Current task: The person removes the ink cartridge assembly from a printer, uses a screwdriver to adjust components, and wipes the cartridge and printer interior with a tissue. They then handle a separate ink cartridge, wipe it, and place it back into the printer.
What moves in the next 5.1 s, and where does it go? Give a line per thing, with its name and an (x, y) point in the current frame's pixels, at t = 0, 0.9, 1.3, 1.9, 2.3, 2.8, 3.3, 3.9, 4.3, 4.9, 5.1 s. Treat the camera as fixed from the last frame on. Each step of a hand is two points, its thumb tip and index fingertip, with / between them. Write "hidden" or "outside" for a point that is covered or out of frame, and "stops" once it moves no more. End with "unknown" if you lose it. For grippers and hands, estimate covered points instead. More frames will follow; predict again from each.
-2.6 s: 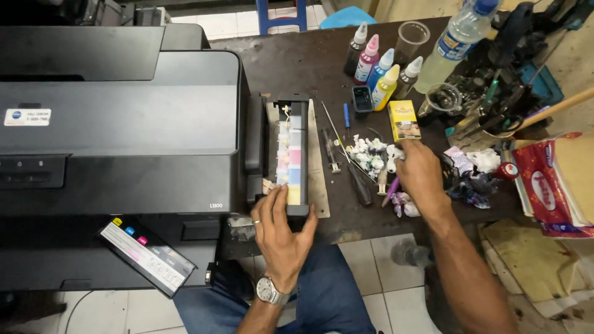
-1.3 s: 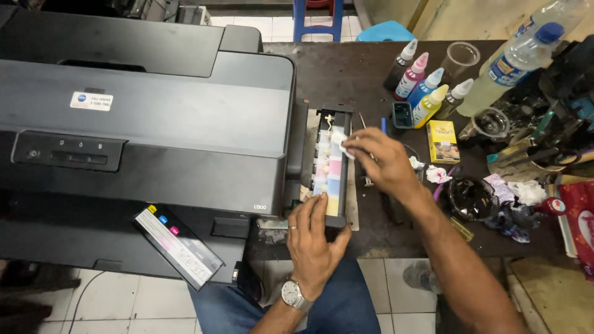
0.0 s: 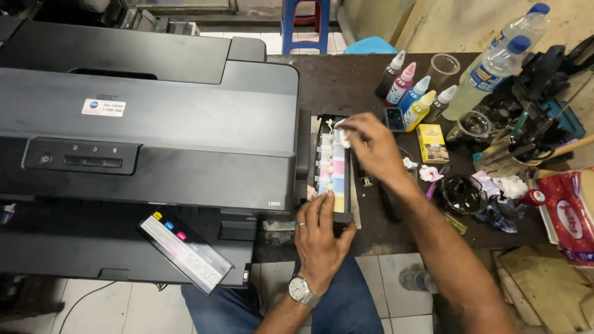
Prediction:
black ink tank assembly with colored chambers: (334, 170) (333, 169) (333, 168) (335, 167) (336, 168) (334, 168) (334, 165) (337, 165) (342, 167) (366, 174) (366, 175)
crumpled white tissue: (343, 135) (355, 131) (347, 136) (352, 163) (351, 142) (342, 110) (340, 181) (352, 159) (358, 180) (371, 189) (371, 198)
left hand: (352, 220)/(330, 195) (350, 219)/(329, 194) (351, 220)/(329, 195) (352, 219)/(330, 193) (353, 218)/(331, 193) (353, 219)/(329, 193) (350, 217)/(330, 192) (356, 219)/(324, 194) (352, 218)/(337, 204) stops
right hand: (348, 133)/(341, 126) (348, 126)/(355, 130) (336, 135)/(341, 133) (345, 170)/(348, 167) (346, 141)/(345, 138) (343, 112)/(342, 106) (345, 189)/(343, 178) (356, 164)/(356, 161) (363, 178)/(361, 173) (370, 193)/(372, 179) (367, 200)/(369, 189)

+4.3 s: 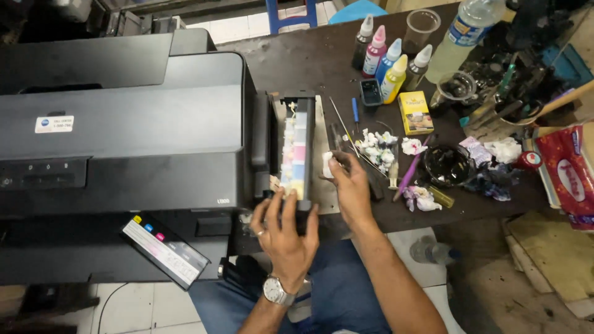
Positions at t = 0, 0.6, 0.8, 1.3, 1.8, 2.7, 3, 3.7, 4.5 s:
black ink tank assembly with colored chambers: (297, 155) (321, 160) (322, 160) (324, 162) (321, 162) (317, 161) (316, 157) stops
crumpled white tissue: (329, 164) (341, 173) (341, 182) (340, 190) (341, 174) (324, 122) (315, 168) (305, 174) (303, 191)
right hand: (333, 161)/(332, 156) (340, 177)/(342, 162) (337, 184)/(338, 172) (341, 192)/(337, 187) (338, 172)/(336, 167) (329, 123)/(324, 114) (320, 177)/(311, 171) (316, 179)/(303, 173) (316, 200)/(306, 186)

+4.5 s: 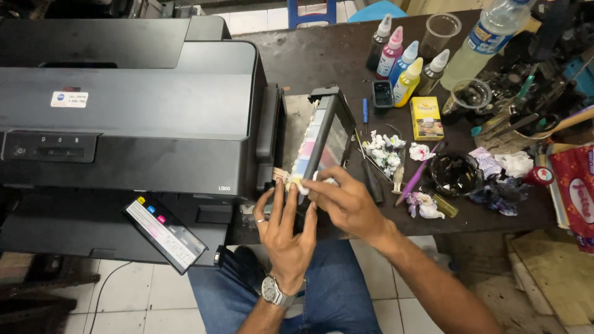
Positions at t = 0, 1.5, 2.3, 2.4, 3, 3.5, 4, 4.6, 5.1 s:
crumpled white tissue: (302, 185) (375, 149) (331, 128) (337, 135) (360, 144) (357, 135) (345, 139) (343, 138) (345, 142)
right hand: (314, 195)/(305, 179) (373, 147)/(376, 140) (332, 135)/(331, 122) (338, 142)/(337, 132) (362, 154)/(363, 133) (354, 136)/(356, 134) (342, 138)/(346, 142) (342, 136)/(344, 138) (347, 143)/(346, 142)

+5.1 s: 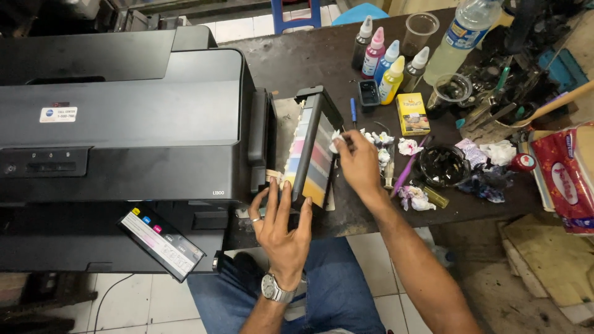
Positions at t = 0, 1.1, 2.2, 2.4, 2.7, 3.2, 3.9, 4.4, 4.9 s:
black ink tank assembly with colored chambers: (311, 150) (310, 150) (305, 150) (304, 150) (303, 152) (300, 153) (300, 154) (293, 150) (292, 149)
crumpled white tissue: (336, 141) (337, 124) (316, 157) (325, 169) (314, 182) (322, 186) (317, 201) (322, 164) (336, 137)
left hand: (309, 199)/(288, 184) (309, 200)/(288, 185) (308, 199)/(288, 183) (309, 199)/(288, 183) (308, 199)/(287, 183) (306, 199)/(286, 183) (308, 203)/(284, 185) (311, 199)/(292, 184) (323, 192)/(314, 178)
right hand: (337, 142)/(336, 141) (341, 125)/(339, 117) (320, 161)/(317, 154) (325, 170)/(325, 164) (315, 182)/(314, 177) (326, 187)/(324, 182) (326, 201)/(323, 198) (330, 155)/(327, 149) (349, 129)/(344, 121)

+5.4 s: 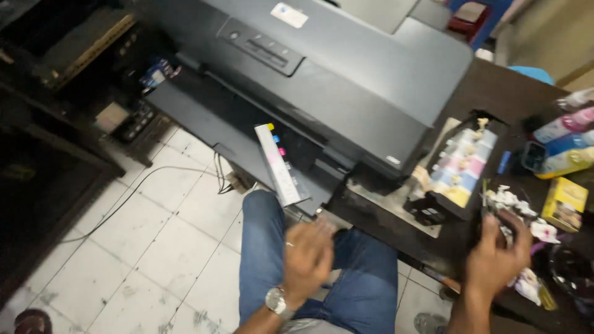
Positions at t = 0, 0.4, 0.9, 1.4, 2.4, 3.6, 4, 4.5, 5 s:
crumpled white tissue: (502, 198) (502, 198) (502, 198) (502, 198) (502, 198) (502, 198) (492, 197) (474, 196) (409, 214)
black ink tank cover with color labels: (281, 165) (284, 162) (323, 200) (448, 194) (458, 198) (387, 228) (410, 226) (427, 203) (419, 207)
left hand: (327, 241)/(333, 228) (295, 198)/(287, 216) (298, 259)/(294, 262) (378, 238)/(362, 211) (404, 216)/(393, 210) (393, 239)/(397, 214) (399, 209)/(441, 225) (418, 179)/(453, 206) (408, 185)/(430, 203)
right hand: (493, 218)/(501, 214) (428, 253)/(426, 265) (312, 232)/(315, 212) (419, 222)/(417, 243) (419, 222)/(429, 241) (489, 193)/(499, 178) (480, 177)/(480, 174) (485, 200)/(492, 194) (408, 227)/(406, 220)

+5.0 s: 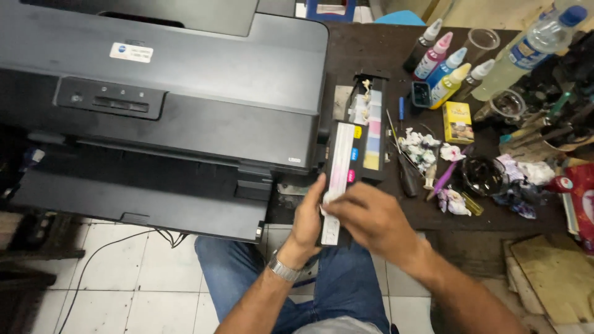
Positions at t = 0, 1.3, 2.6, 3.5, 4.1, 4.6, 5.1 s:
crumpled white tissue: (329, 201) (403, 172) (439, 92) (422, 92) (424, 90) (446, 70) (445, 73)
black ink tank cover with color labels: (343, 183) (347, 175) (347, 181) (348, 181) (357, 171) (359, 160) (367, 138)
left hand: (321, 171)/(347, 177) (322, 162)/(369, 174) (325, 167)/(364, 179) (328, 170)/(364, 169) (338, 159)/(373, 156) (339, 145)/(381, 150) (348, 122)/(384, 119)
right hand: (333, 212)/(327, 208) (409, 168)/(400, 165) (425, 101)/(431, 84) (429, 98)/(423, 83) (428, 91)/(427, 80) (444, 72)/(444, 65) (442, 76)/(449, 67)

